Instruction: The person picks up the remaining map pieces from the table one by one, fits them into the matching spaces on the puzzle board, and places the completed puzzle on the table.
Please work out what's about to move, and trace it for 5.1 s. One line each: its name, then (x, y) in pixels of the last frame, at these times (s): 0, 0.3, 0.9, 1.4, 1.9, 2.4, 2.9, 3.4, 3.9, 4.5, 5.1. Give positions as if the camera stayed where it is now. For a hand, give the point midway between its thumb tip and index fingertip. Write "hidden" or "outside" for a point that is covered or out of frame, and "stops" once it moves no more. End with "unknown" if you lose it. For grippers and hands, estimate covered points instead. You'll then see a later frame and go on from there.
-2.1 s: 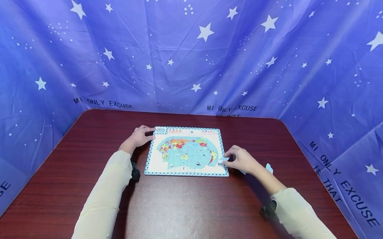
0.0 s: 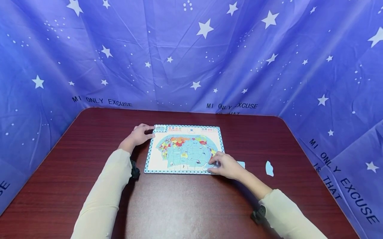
right hand: (211, 169) (210, 169) (210, 169) (209, 168) (209, 168) (209, 168) (209, 168) (209, 168) (214, 167) (227, 163) (239, 164)

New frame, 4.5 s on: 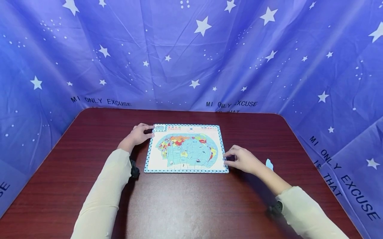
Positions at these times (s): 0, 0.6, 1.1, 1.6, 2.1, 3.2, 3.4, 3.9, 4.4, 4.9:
light blue triangular puzzle piece: hidden (241, 164) (241, 163) (241, 163) (241, 164) (231, 159) (225, 160) (214, 160) (205, 160) (196, 160)
right hand: (227, 162) (239, 163) (244, 166) (244, 167) (245, 167) (235, 162) (230, 162) (217, 162) (209, 162) (199, 161)

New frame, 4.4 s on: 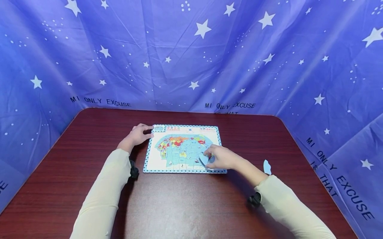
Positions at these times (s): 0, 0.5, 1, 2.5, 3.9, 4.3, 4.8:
light blue triangular puzzle piece: (204, 160) (195, 159) (188, 160) (166, 162) (162, 163) stops
right hand: (207, 162) (198, 161) (191, 163) (169, 165) (165, 167) (160, 165) (156, 166)

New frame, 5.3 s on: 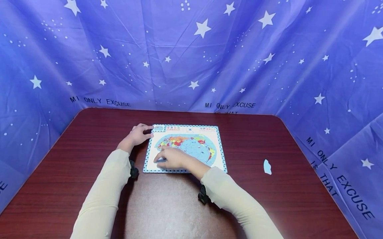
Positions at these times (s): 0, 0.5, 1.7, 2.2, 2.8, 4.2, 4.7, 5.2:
right hand: (157, 165) (158, 166) (161, 167) (174, 164) (196, 157) (247, 153) (261, 158) (269, 167)

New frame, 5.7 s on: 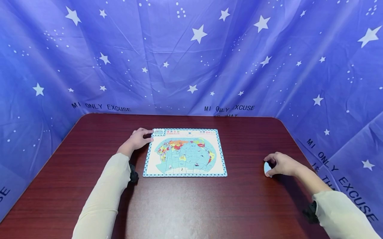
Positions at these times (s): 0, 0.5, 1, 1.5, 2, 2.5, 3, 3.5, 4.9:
light blue elongated puzzle piece: (267, 169) (265, 167) (261, 165) (260, 164) (258, 162) (251, 158) (244, 156) (239, 155) (225, 151)
right hand: (268, 170) (267, 169) (263, 166) (262, 160) (261, 157) (253, 153) (247, 151) (241, 150) (227, 145)

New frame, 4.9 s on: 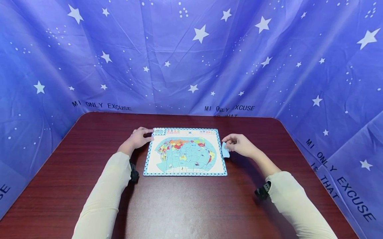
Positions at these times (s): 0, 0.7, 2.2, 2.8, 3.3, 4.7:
light blue elongated puzzle piece: (225, 151) (217, 151) (197, 151) (190, 152) (183, 153) (166, 154)
right hand: (227, 145) (218, 145) (198, 144) (191, 145) (183, 146) (166, 148)

